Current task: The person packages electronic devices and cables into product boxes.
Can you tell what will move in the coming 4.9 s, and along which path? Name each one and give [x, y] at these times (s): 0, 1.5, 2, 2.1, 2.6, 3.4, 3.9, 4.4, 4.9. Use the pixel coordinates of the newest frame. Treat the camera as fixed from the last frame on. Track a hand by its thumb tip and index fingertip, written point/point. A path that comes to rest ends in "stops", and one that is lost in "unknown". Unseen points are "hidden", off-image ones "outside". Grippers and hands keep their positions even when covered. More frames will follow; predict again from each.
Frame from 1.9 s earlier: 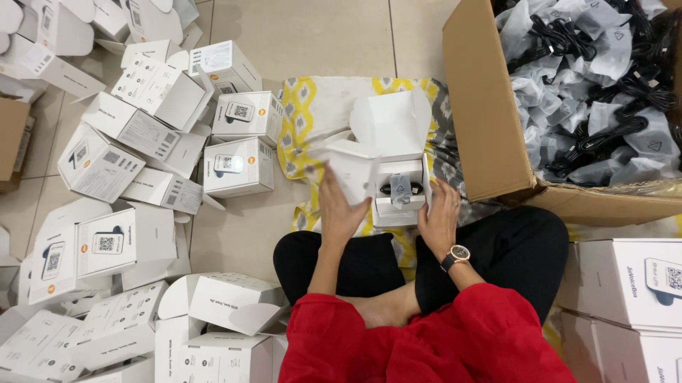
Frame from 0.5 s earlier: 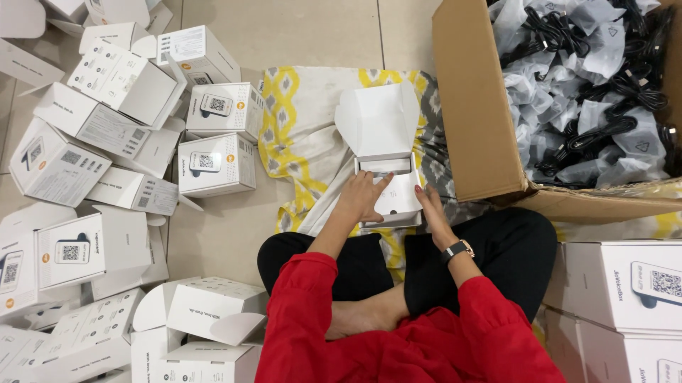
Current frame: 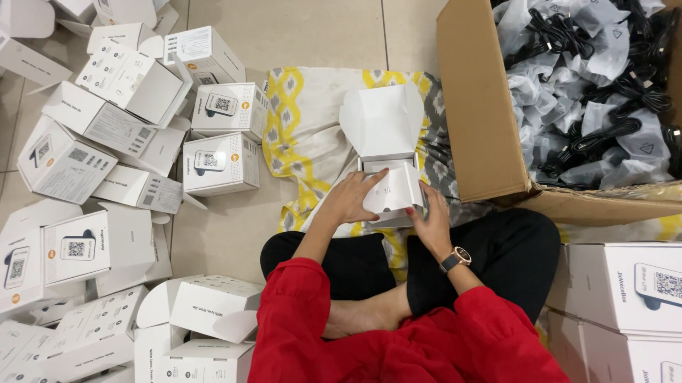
white product box with QR device picture: [389, 186] [387, 186] [387, 182] [386, 182] [382, 179] [384, 167] stops
white cardboard insert: [392, 189] [390, 191] [391, 187] [392, 186] [389, 183] [390, 170] stops
left hand: [375, 220]/[386, 169] [361, 214]/[365, 161] [370, 209]/[366, 168] [372, 211]/[367, 174] [370, 191]/[366, 166] [386, 183]/[388, 158] [386, 185]/[387, 153] [401, 185]/[397, 159] [395, 192]/[398, 160]
right hand: [406, 206]/[422, 182] [418, 213]/[412, 161] [410, 207]/[409, 155] [418, 203]/[409, 156] [414, 194]/[413, 151] [402, 193]/[418, 152] [401, 195]/[417, 156] stops

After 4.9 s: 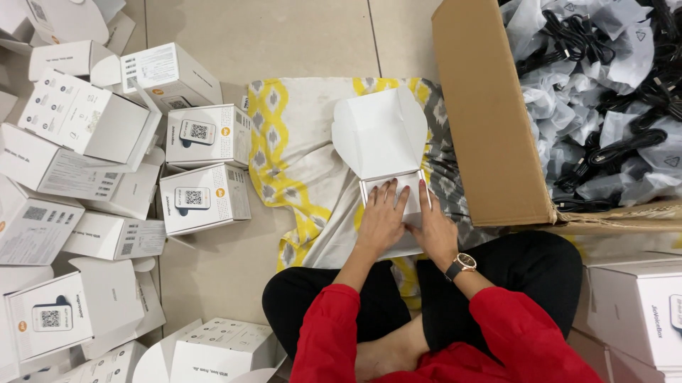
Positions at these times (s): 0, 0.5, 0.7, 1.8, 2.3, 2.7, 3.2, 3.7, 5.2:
white product box with QR device picture: [393, 201] [396, 206] [395, 207] [413, 229] [406, 224] [407, 234] [400, 216] [402, 219] [395, 223]
left hand: [404, 222]/[406, 187] [400, 209]/[407, 184] [399, 203]/[379, 181] [406, 259]/[393, 238] [395, 252]/[381, 226] [420, 333]/[412, 312] [388, 243]/[362, 225] [394, 249]/[370, 254] [369, 235]/[355, 224]
right hand: [409, 229]/[426, 182] [416, 228]/[426, 181] [415, 229]/[427, 183] [433, 223]/[433, 212] [424, 229]/[429, 214] [458, 372]/[425, 341] [425, 227]/[434, 202] [421, 232]/[438, 227] [414, 230]/[430, 214]

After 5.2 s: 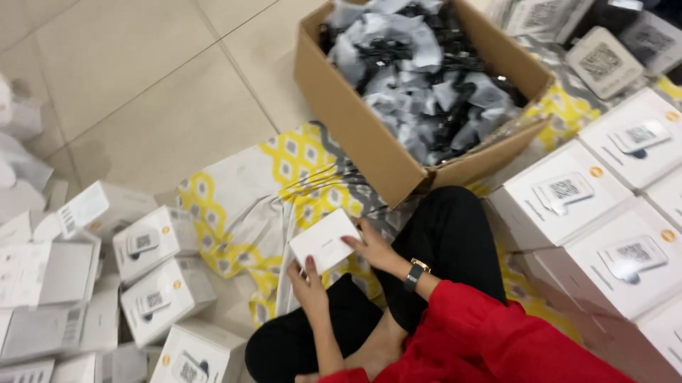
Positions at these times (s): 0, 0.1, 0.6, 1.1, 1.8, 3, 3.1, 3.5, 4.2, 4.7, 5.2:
white product box with QR device picture: [325, 240] [329, 252] [405, 210] outside outside hidden hidden hidden hidden hidden hidden
white product box with QR device picture: [197, 360] [197, 360] [197, 360] [197, 360] [197, 360] [197, 360] [197, 360] [208, 367] [198, 380] [306, 258] [326, 249]
left hand: [309, 260]/[299, 259] [301, 278]/[301, 275] [390, 258]/[358, 233] [677, 333]/outside [665, 342]/[672, 280] [374, 262]/[370, 250] [295, 300]/[291, 290] [200, 379]/outside outside [291, 302]/[272, 293] [315, 291]/[323, 285]
right hand: [344, 239]/[353, 221] [348, 258]/[357, 235] [443, 234]/[447, 209] outside outside [385, 292]/[384, 265] [326, 322]/[317, 300] [227, 359]/[228, 339] [227, 366]/[225, 360] [338, 263]/[335, 244] [355, 261]/[356, 262]

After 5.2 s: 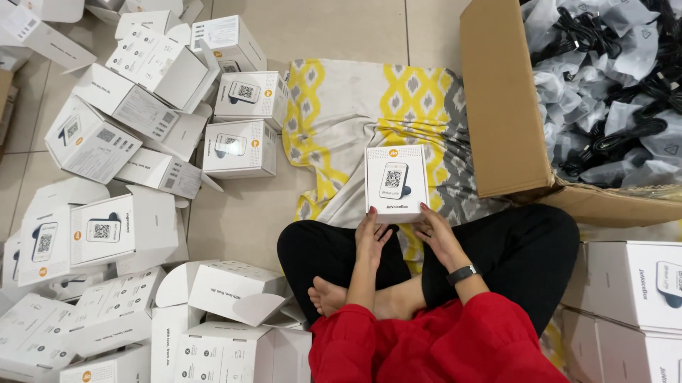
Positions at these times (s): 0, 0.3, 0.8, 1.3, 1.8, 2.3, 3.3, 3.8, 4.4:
white product box with QR device picture: [396, 184] [397, 184] [404, 190] [402, 183] [413, 197] [404, 179] stops
white cardboard insert: hidden hidden hidden hidden hidden [407, 171] [408, 195] [408, 196] [405, 205]
left hand: [372, 211]/[377, 212] [371, 209]/[378, 215] [373, 221]/[381, 232] [376, 218]/[397, 219] [400, 232]/[427, 247] [420, 186]/[413, 158] [403, 206]/[400, 195] [411, 199]/[400, 192] [567, 169]/[552, 168]
right hand: [425, 207]/[420, 209] [423, 209]/[420, 211] [432, 207]/[425, 210] [455, 250]/[444, 240] [397, 233]/[399, 218] [391, 228]/[402, 202] [394, 227]/[396, 221] [388, 232]/[398, 214] [584, 186]/[573, 179]

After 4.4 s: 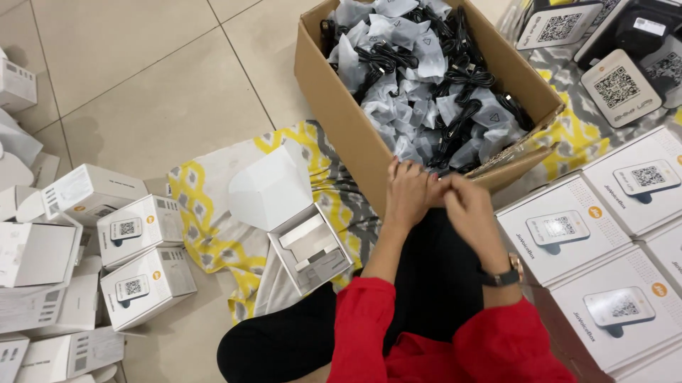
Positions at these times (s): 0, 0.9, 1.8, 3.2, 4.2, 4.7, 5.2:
coiled black cable: [458, 128] [457, 131] [435, 140] [328, 237] stops
small translucent plastic bag: hidden hidden [414, 115] [331, 251] [319, 284] [328, 264] [333, 248]
left hand: [436, 179]/[426, 181] [441, 176]/[436, 176] [442, 194]/[419, 169] [327, 276]/[328, 274] [303, 289]/[327, 280] [328, 285]/[327, 272] [329, 279]/[334, 282]
right hand: [450, 192]/[440, 190] [424, 142]/[432, 133] [418, 104]/[423, 112] [329, 259]/[330, 256] [329, 273]/[308, 271] [324, 268]/[323, 266] [324, 251]/[323, 243]

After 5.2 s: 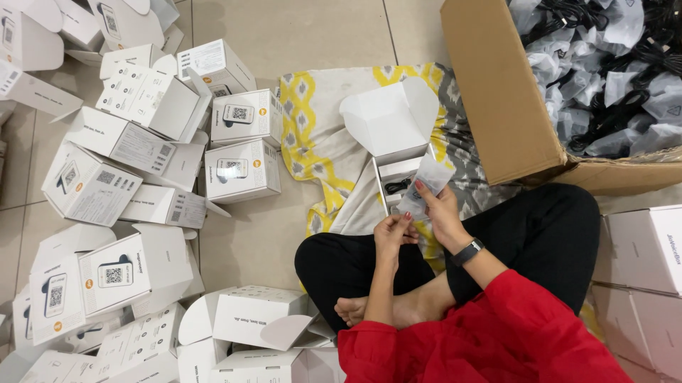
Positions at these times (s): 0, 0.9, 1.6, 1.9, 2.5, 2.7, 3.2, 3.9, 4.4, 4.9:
small translucent plastic bag: [425, 187] [425, 189] [414, 213] [394, 209] [409, 186] [408, 183] [406, 179] [404, 178] hidden hidden
white cardboard insert: hidden hidden hidden hidden hidden hidden hidden [406, 207] [411, 177] [407, 170]
left hand: [408, 216]/[410, 222] [416, 218]/[416, 225] [421, 229]/[400, 203] [383, 212]/[381, 206] [406, 192]/[398, 180] [407, 194]/[401, 170] [403, 189]/[392, 164] [399, 201]/[402, 198] [403, 173]/[400, 156] [398, 166]/[382, 152]
right hand: [420, 185]/[418, 179] [425, 182]/[421, 180] [409, 225]/[414, 187] [419, 199]/[425, 192] [421, 207]/[422, 195] [421, 207]/[421, 194] [422, 208]/[421, 194] [418, 206]/[434, 174] [422, 209]/[431, 176] [423, 210]/[431, 177]

